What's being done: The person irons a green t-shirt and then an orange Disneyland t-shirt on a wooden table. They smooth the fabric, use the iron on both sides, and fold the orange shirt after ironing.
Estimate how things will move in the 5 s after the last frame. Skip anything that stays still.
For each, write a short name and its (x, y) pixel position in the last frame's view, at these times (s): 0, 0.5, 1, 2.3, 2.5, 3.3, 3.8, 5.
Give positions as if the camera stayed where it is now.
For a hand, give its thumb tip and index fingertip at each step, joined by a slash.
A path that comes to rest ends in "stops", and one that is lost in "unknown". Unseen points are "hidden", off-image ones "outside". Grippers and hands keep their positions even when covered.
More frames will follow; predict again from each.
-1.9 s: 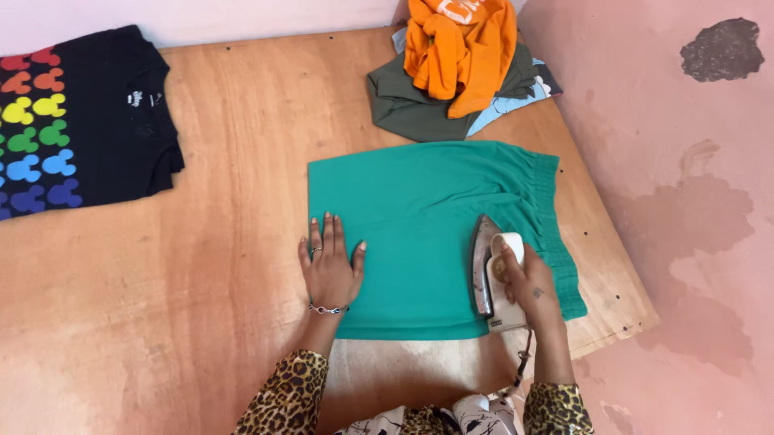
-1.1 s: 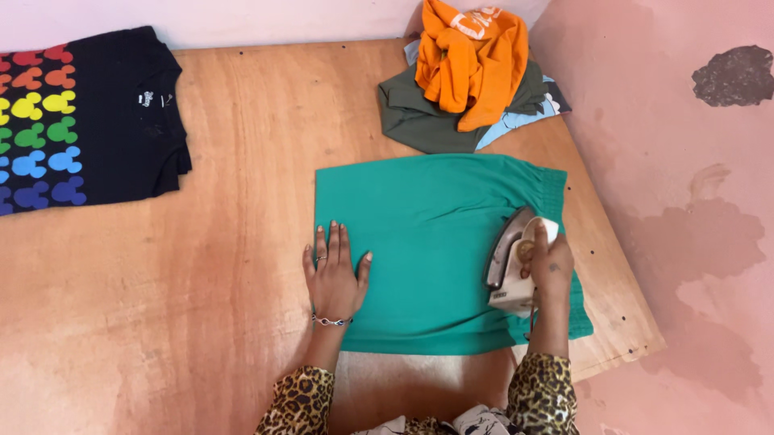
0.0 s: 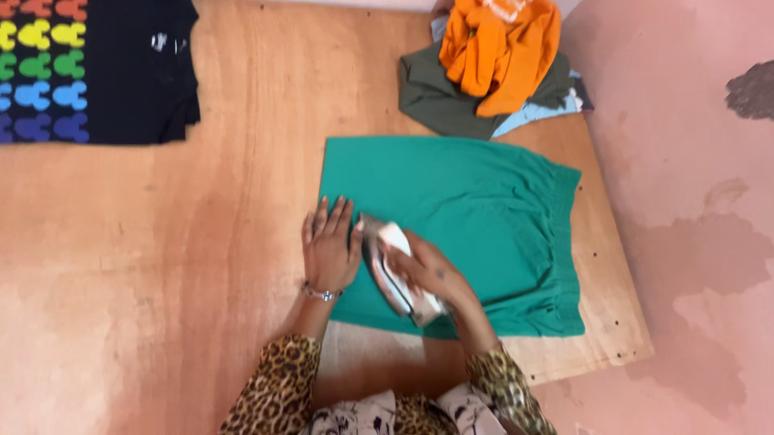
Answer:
white and steel clothes iron: (399, 272) (514, 250) (475, 278) (472, 242) (528, 243) (626, 300) (625, 291) (625, 291)
teal green shorts: (450, 233) (450, 233) (450, 233) (450, 233) (450, 233) (450, 233) (439, 245) (186, 333)
left hand: (359, 226)/(349, 202) (366, 234)/(355, 210) (356, 229)/(350, 214) (346, 255)/(335, 228) (345, 256)/(336, 228) (336, 259)/(329, 236) (338, 282)/(322, 277) outside
right hand: (389, 251)/(390, 249) (520, 204)/(508, 218) (451, 254)/(443, 249) (460, 210)/(468, 213) (530, 207)/(522, 214) (644, 282)/(613, 288) (638, 294)/(614, 300) (393, 244)/(381, 227)

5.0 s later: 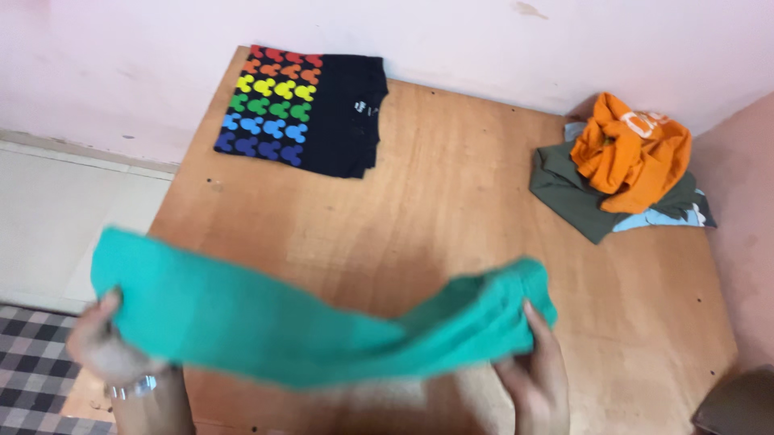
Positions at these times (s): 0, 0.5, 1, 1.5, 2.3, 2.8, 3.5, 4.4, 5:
teal green shorts: (324, 332) (267, 72) (287, 111) stops
orange Disneyland t-shirt: (631, 153) (631, 153) (631, 153) (631, 153) (631, 153) (606, 292) (547, 334) (560, 178) (581, 209)
left hand: (111, 296)/(140, 277) (58, 40)/(61, 24) (258, 232)/(257, 232) (493, 336)/(493, 332) (536, 333)/(539, 329) (529, 370)/(526, 353) (496, 377)/(493, 359) (490, 148)/(486, 125) (427, 217)/(432, 194)
right hand: (528, 305)/(512, 289) (436, 100)/(431, 92) (431, 311)/(424, 308) (487, 362)/(484, 347) (642, 200)/(647, 191) (536, 407)/(531, 385) (581, 406)/(580, 378) (641, 212)/(626, 205) outside

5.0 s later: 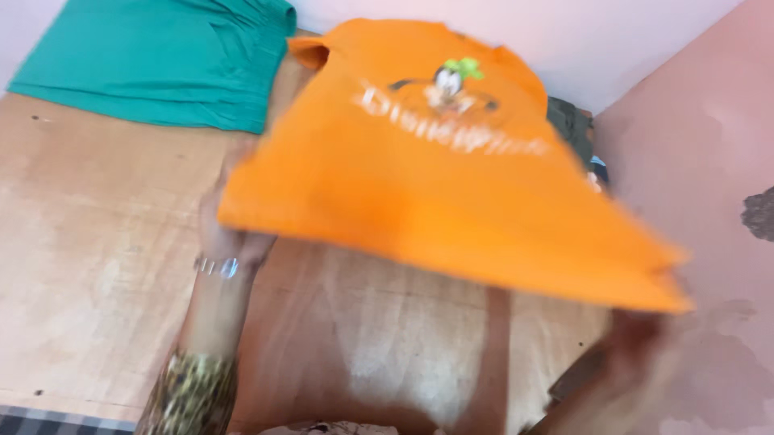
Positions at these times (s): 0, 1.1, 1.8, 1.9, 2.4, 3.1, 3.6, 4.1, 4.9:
white and steel clothes iron: (578, 377) (578, 377) (603, 411) (605, 407) (535, 397) (510, 269) (510, 297) (485, 364) (296, 329)
orange Disneyland t-shirt: (441, 163) (406, 215) (405, 206) stops
left hand: (243, 160)/(259, 136) (236, 313)/(214, 280) (313, 186)/(293, 184) (295, 174)/(284, 176) (372, 290)/(367, 267) (426, 322)/(416, 278) (426, 319)/(417, 276) (387, 351)/(391, 312) (244, 338)/(228, 303)
right hand: (672, 308)/(656, 299) (579, 424)/(588, 424) (621, 398)/(633, 403) (614, 394)/(611, 396) (550, 345)/(530, 336) (513, 227)/(509, 243) (508, 249)/(505, 266) (470, 320)/(463, 318) (275, 320)/(271, 286)

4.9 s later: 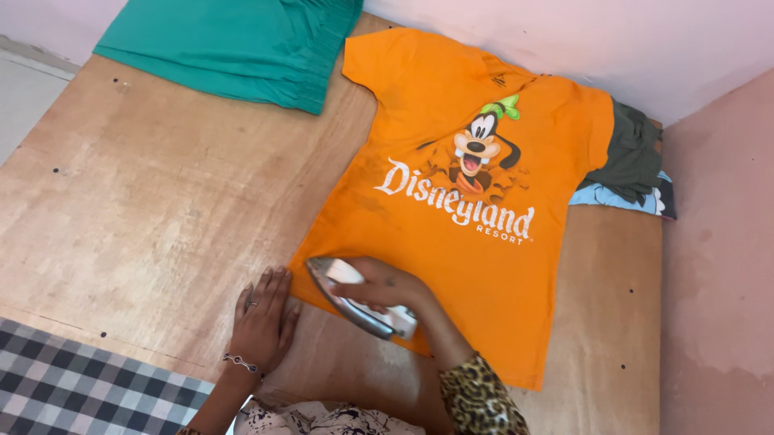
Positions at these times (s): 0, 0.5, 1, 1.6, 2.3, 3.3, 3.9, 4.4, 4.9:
white and steel clothes iron: (360, 298) (342, 298) (431, 318) (447, 324) (339, 265) (409, 295) (404, 271) (376, 201) (361, 259)
left hand: (296, 307)/(285, 272) (291, 292)/(281, 267) (415, 325)/(413, 286) (483, 298)/(461, 257) (346, 240)/(326, 211) (371, 159)/(357, 156) (346, 288)/(337, 251) (339, 291)/(325, 254) (334, 291)/(316, 252)
right hand: (333, 291)/(328, 260) (310, 280)/(316, 251) (440, 283)/(437, 285) (497, 322)/(531, 302) (504, 323)/(539, 306) (420, 268)/(412, 263) (398, 247)/(395, 235) (375, 161)/(373, 172) (353, 229)/(352, 230)

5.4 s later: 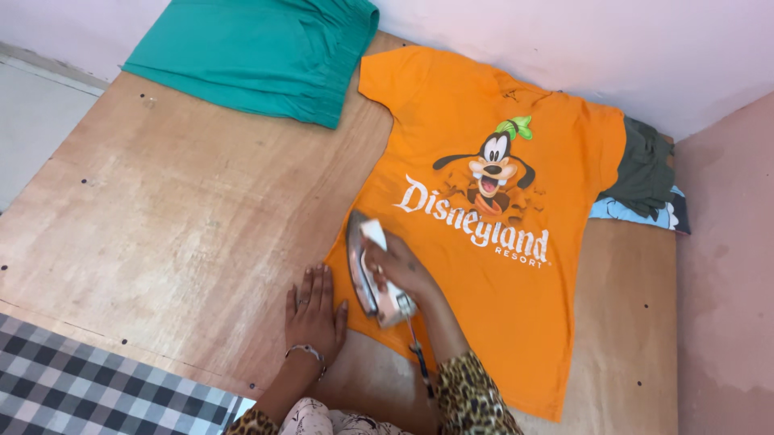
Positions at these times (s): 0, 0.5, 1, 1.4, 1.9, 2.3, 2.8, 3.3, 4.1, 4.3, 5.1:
white and steel clothes iron: (377, 269) (361, 291) (375, 263) (392, 243) (443, 283) (495, 256) (528, 326) (475, 357) (490, 375) (546, 391) (548, 328)
left hand: (343, 304)/(324, 268) (322, 323)/(310, 285) (318, 327)/(313, 287) (318, 330)/(309, 283) (397, 272)/(373, 238) (396, 276)/(375, 241) (434, 308)/(418, 267) (351, 301)/(320, 267) (322, 293)/(298, 265) (339, 300)/(329, 263) (497, 356)/(504, 322)
right hand: (365, 241)/(366, 248) (344, 262)/(348, 256) (362, 238)/(362, 237) (380, 208)/(380, 216) (437, 254)/(434, 252) (503, 220)/(500, 238) (538, 295)/(534, 313) (468, 344)/(466, 354) (482, 358)/(479, 362) (561, 363)/(550, 381) (582, 303)/(558, 313)

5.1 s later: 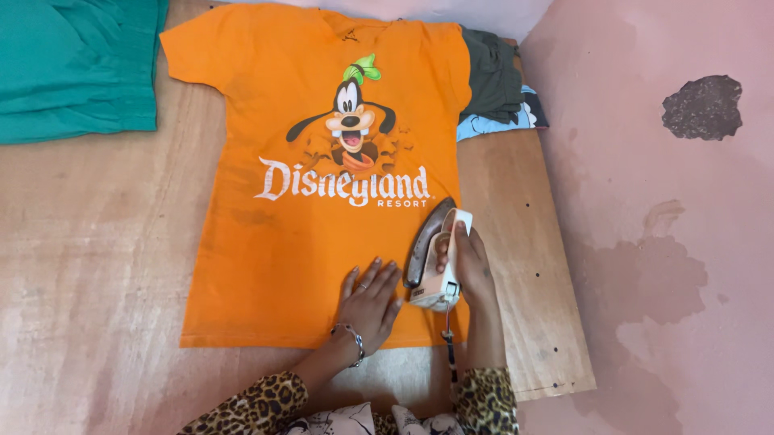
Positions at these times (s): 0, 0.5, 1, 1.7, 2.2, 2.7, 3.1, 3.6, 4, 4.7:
white and steel clothes iron: (438, 256) (440, 257) (443, 234) (452, 256) (458, 285) (490, 303) (543, 322) (533, 270) (528, 275) (528, 275)
orange Disneyland t-shirt: (339, 181) (339, 181) (339, 181) (339, 181) (339, 181) (339, 181) (339, 181) (339, 181) (339, 181) (345, 216)
left hand: (399, 299)/(398, 265) (473, 261)/(448, 216) (469, 238)/(450, 196) (479, 255)/(463, 209) (463, 282)/(462, 256) (363, 288)/(348, 248) (363, 288)/(348, 251) (358, 288)/(347, 255) (254, 321)/(211, 303) (206, 365)/(190, 366)
right hand: (460, 222)/(443, 238) (462, 195)/(464, 199) (481, 197)/(478, 200) (501, 302)/(501, 297) (479, 275)/(488, 259) (502, 276)/(519, 267) (576, 304)/(571, 292) (575, 259)/(563, 260) (481, 335)/(491, 323) (460, 386)/(461, 374)

